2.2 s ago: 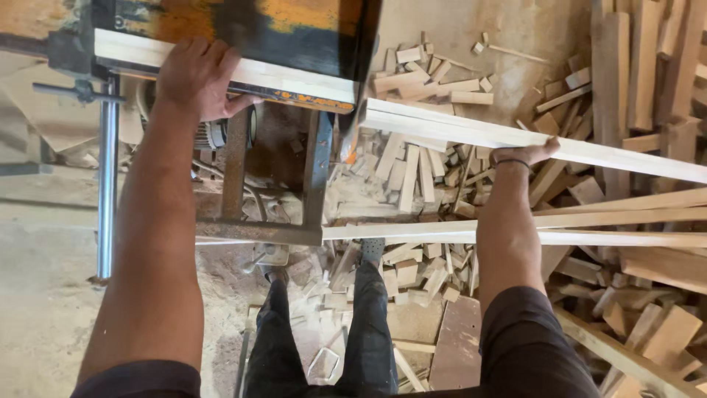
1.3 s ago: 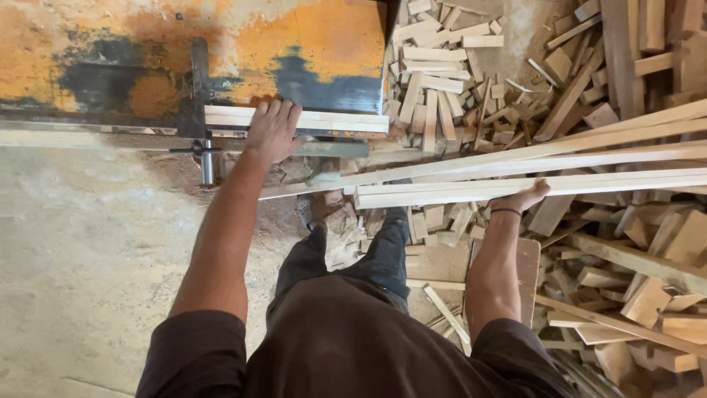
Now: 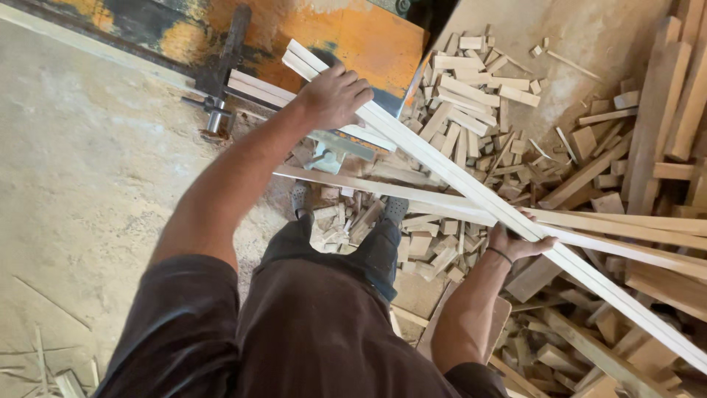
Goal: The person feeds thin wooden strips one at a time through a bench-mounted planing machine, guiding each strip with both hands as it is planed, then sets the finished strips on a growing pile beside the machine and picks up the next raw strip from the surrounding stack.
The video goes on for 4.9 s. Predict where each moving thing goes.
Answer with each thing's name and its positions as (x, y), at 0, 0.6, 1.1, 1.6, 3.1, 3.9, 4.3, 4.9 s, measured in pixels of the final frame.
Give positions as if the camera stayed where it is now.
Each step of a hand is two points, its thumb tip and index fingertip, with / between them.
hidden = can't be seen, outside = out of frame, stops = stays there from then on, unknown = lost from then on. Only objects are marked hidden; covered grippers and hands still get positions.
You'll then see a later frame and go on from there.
orange sliding saw table: (221, 39) (221, 39) (221, 39) (213, 4) outside outside outside outside
bundle of long wooden strips: (497, 207) (462, 150) (454, 156) (448, 153) (557, 105) (536, 274) (476, 327) (457, 343)
bundle of short wooden slats: (309, 112) (309, 112) (308, 113) (307, 110) outside (332, 45) (320, 82) (308, 72)
left hand: (361, 127)/(363, 89) (334, 119)/(313, 82) (329, 120)/(304, 86) (318, 140)/(305, 83) (330, 51)/outside (323, 89)/(323, 29) (312, 114)/(319, 62) (308, 100)/(309, 50)
right hand: (557, 242)/(541, 221) (531, 167)/(512, 160) (525, 174)/(502, 165) (520, 176)/(496, 163) (610, 93)/(592, 88) (548, 261)/(538, 247) (499, 321)/(497, 295) (486, 345)/(479, 322)

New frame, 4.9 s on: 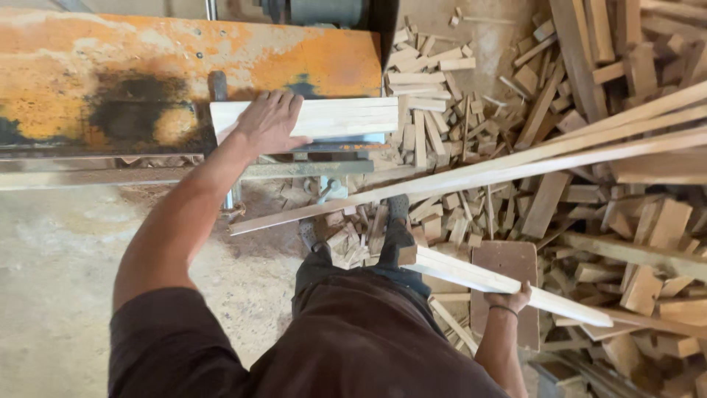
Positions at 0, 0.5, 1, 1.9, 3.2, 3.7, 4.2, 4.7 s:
orange sliding saw table: (160, 83) (160, 83) (160, 83) (81, 92) (187, 167) (187, 167) (187, 167) (224, 132)
bundle of long wooden strips: (508, 287) (466, 254) (491, 273) (497, 269) (492, 254) (456, 212) (416, 182) (409, 190)
bundle of short wooden slats: (306, 118) (106, 89) hidden hidden hidden hidden hidden hidden
left hand: (306, 142)/(289, 100) (143, 125)/(154, 106) outside (294, 153)/(282, 142) (413, 252)/(407, 223) (362, 207)/(366, 184) (342, 202)/(317, 181) (329, 211)/(317, 186)
right hand: (532, 277)/(517, 261) (515, 241)/(498, 233) (512, 263)/(495, 249) (514, 257)/(498, 246) (506, 247)/(487, 235) (554, 218)/(528, 209) (492, 166)/(471, 170) (504, 177)/(474, 172)

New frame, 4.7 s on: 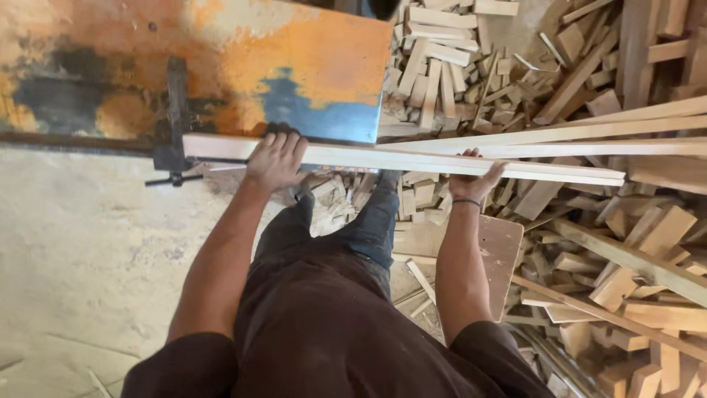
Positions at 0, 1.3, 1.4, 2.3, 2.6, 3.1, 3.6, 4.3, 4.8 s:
orange sliding saw table: (155, 69) outside outside (144, 32) (166, 44) (166, 44) (166, 44) (166, 44) (218, 25)
bundle of long wooden strips: (403, 161) (557, 41) (559, 71) (481, 245) (482, 235) (454, 163) (380, 104) (360, 104) (358, 104)
bundle of short wooden slats: hidden outside outside (296, 111) (294, 120) stops
left hand: (308, 173)/(297, 142) outside (325, 5)/outside (324, 134)/(309, 95) (373, 230)/(381, 194) (378, 145)/(383, 122) (316, 109)/(298, 81) (330, 144)/(317, 83) (328, 143)/(313, 84)
right hand: (514, 164)/(482, 151) (588, 0)/(572, 3) (583, 38)/(567, 40) (511, 247)/(498, 243) (522, 239)/(499, 234) (560, 186)/(537, 175) (471, 96)/(451, 94) (371, 131)/(389, 120) (394, 148)/(407, 131)

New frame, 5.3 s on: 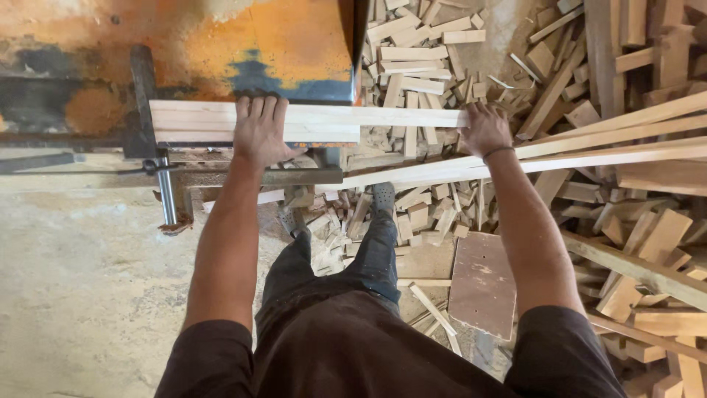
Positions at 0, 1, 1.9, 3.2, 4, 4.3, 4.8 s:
orange sliding saw table: (138, 64) outside (193, 89) (23, 93) stops
bundle of long wooden strips: (326, 115) (467, 153) (491, 253) (452, 271) (446, 255) (422, 235) (422, 229)
bundle of short wooden slats: (256, 133) (255, 67) (262, 176) (265, 154) (281, 230) (207, 221) (185, 263)
left hand: (301, 154)/(277, 99) (292, 100)/(270, 46) (287, 179)/(270, 133) (252, 168)/(254, 119) (252, 263)/(253, 224) (196, 271)/(226, 224) (180, 278)/(213, 240)
right hand: (458, 129)/(465, 110) (469, 193)/(468, 190) (455, 301)/(451, 291) (433, 305)/(425, 302) (419, 301)/(417, 291) (401, 278)/(404, 276) (406, 279)/(424, 278)

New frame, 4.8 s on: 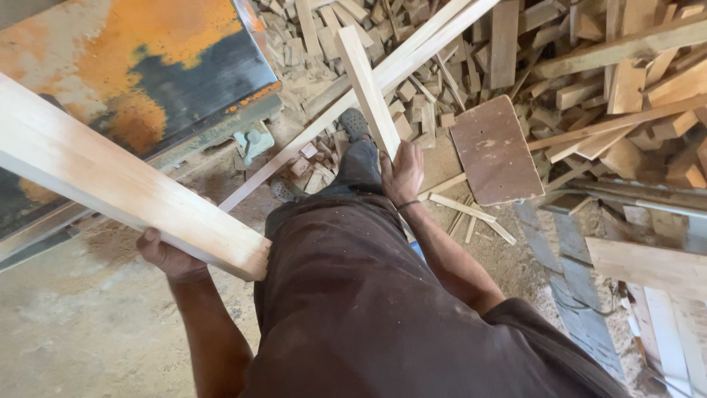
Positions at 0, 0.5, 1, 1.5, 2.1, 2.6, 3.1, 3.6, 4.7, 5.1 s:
bundle of long wooden strips: (370, 97) (295, 80) (132, 208) (153, 226) (144, 242) outside hidden hidden hidden hidden
bundle of short wooden slats: (122, 188) (136, 147) (78, 166) (94, 206) (112, 248) outside hidden hidden hidden hidden
long thin wooden strip: (398, 72) (398, 72) (398, 72) (398, 72) (398, 72) (398, 72) (398, 72) (398, 72) (398, 72) (325, 127)
left hand: (152, 228)/(170, 190) (171, 170)/(181, 150) (132, 232)/(143, 177) (127, 249)/(138, 194) (61, 301)/(37, 260) (33, 359)/(22, 369) (9, 364)/(15, 377) (24, 312)/(24, 308) (226, 269)/(216, 263) (309, 167)/(296, 144)
right hand: (383, 154)/(398, 143) (337, 157)/(334, 148) (216, 236)/(198, 192) (152, 257)/(118, 199) (147, 261)/(141, 250) outside outside (62, 276)/(68, 247) (316, 284)/(317, 281) (339, 259)/(339, 259)

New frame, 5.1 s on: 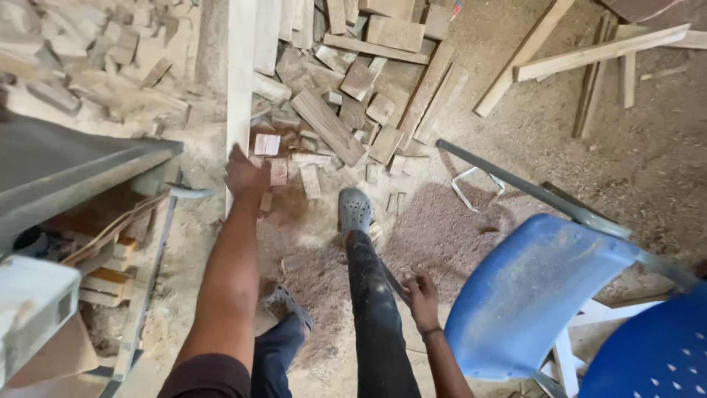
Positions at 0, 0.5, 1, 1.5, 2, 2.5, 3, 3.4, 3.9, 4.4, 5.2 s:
long thin wooden strip: (240, 77) (248, 4) hidden hidden (44, 349) outside outside outside outside outside outside
left hand: (274, 158)/(229, 137) (267, 143)/(227, 131) (250, 352)/(217, 336) outside outside outside outside outside outside outside outside
right hand: (406, 269)/(407, 263) (408, 273)/(408, 263) (391, 214)/(379, 200) (84, 267)/(84, 285) unknown

